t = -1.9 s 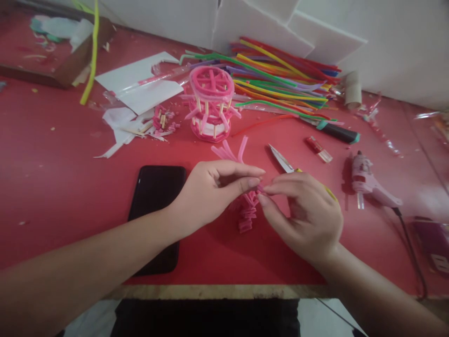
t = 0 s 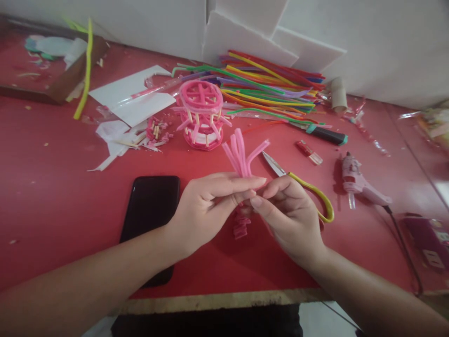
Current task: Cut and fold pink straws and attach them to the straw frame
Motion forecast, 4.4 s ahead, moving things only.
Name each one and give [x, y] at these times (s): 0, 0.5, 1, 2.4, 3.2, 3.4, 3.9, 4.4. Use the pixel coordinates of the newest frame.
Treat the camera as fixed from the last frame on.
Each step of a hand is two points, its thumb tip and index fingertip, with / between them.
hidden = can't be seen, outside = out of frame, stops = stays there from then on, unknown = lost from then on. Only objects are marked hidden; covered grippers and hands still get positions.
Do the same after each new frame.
bunch of pink straws: [244, 164] [245, 168] [238, 166] [237, 170] stops
left hand: [249, 191]/[266, 181] [256, 192]/[268, 178] [253, 189]/[258, 173] [253, 189]/[258, 176] [252, 186]/[257, 179] stops
right hand: [253, 198]/[268, 201] [258, 196]/[262, 200] [251, 200]/[255, 195] [252, 204]/[247, 201] [256, 203]/[242, 201] [255, 206]/[242, 202] [253, 208]/[249, 207] [251, 208]/[249, 210]

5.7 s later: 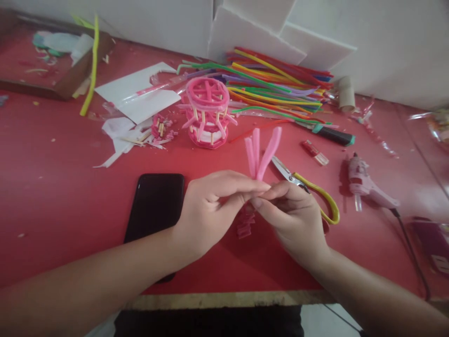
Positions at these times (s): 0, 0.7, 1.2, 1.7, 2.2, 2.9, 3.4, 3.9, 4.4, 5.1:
bunch of pink straws: [258, 164] [254, 163] [250, 163] [246, 165] [246, 165] [253, 167] [256, 171] [251, 168] stops
left hand: [252, 191]/[268, 192] [255, 189]/[270, 184] [258, 188]/[265, 174] [262, 190]/[263, 175] [261, 189]/[258, 176] [268, 192]/[265, 196] [273, 204]/[269, 206] [268, 193]/[258, 202] [270, 200]/[263, 206] [269, 198]/[264, 201]
right hand: [253, 200]/[263, 201] [259, 197]/[259, 203] [257, 200]/[254, 204] [262, 201]/[253, 204] [252, 202]/[257, 200] [257, 204]/[274, 203] [256, 212]/[265, 207] [261, 205]/[261, 209] [265, 208]/[269, 214] [269, 205]/[266, 211]

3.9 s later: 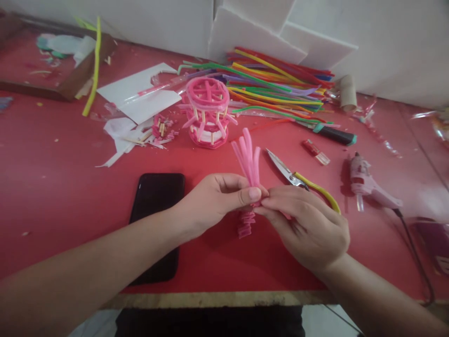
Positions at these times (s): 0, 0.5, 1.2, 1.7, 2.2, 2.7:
bunch of pink straws: [251, 168] [253, 169] [249, 170] [249, 169] [266, 174] [268, 173]
left hand: [268, 192]/[258, 201] [270, 199]/[263, 206] [269, 198]/[264, 201] [267, 197]/[264, 200] [273, 208]/[257, 206] [270, 205]/[257, 202]
right hand: [261, 204]/[261, 208] [265, 208]/[269, 213] [270, 204]/[266, 210] [267, 207]/[260, 208] [267, 219]/[262, 217] [267, 212]/[262, 215]

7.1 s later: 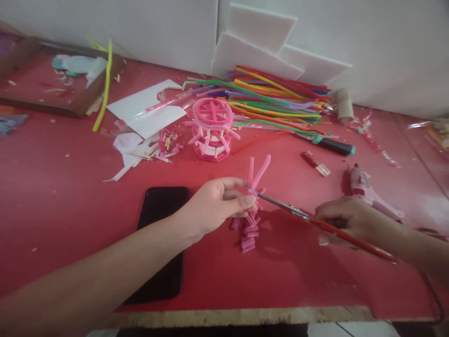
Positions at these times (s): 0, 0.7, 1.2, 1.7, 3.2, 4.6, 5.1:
bunch of pink straws: [253, 184] [246, 188] [252, 192] [248, 195] [246, 191] [253, 189] [268, 203]
scissors with yellow and red handles: [302, 213] [306, 192] [308, 180] [301, 178] stops
left hand: [260, 199]/[253, 188] [252, 189]/[246, 187] [258, 197]/[250, 187] [249, 193]/[250, 188] [261, 197]/[250, 197] [261, 201]/[256, 205] [264, 219]/[259, 222]

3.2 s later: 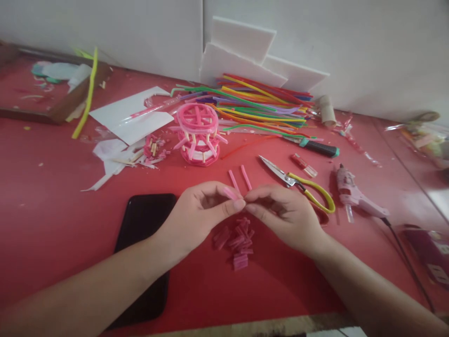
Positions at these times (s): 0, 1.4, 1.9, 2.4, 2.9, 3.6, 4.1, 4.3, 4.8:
bunch of pink straws: [234, 196] [240, 194] [255, 207] [264, 198] [264, 201] [265, 206] [250, 197] [234, 185] [230, 187]
left hand: [248, 201]/[238, 202] [248, 206]/[244, 210] [253, 224]/[247, 228] [251, 215]/[255, 212] [255, 231]/[262, 215] [259, 232]/[251, 227] [253, 213]/[245, 200] [243, 198]/[238, 191] [243, 194]/[235, 196]
right hand: [248, 205]/[244, 202] [252, 209]/[247, 203] [249, 216]/[250, 216] [253, 203]/[261, 201] [263, 196]/[269, 194] [261, 213]/[267, 194] [256, 192]/[260, 183] [253, 181]/[257, 182] [250, 186]/[253, 198]

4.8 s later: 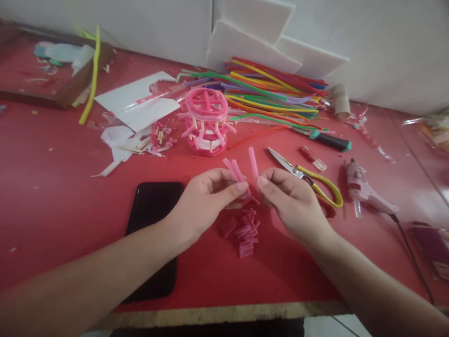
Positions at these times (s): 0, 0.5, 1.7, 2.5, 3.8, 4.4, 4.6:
left hand: [251, 184]/[243, 185] [256, 193]/[255, 190] [256, 190]/[253, 189] [253, 187]/[252, 191] [255, 187]/[254, 195] [253, 187]/[241, 190] [252, 186]/[246, 187]
right hand: [259, 176]/[261, 188] [253, 190]/[254, 198] [253, 190]/[254, 194] [253, 201]/[246, 200] [249, 196]/[245, 207] [254, 195]/[251, 206] [254, 194]/[252, 205]

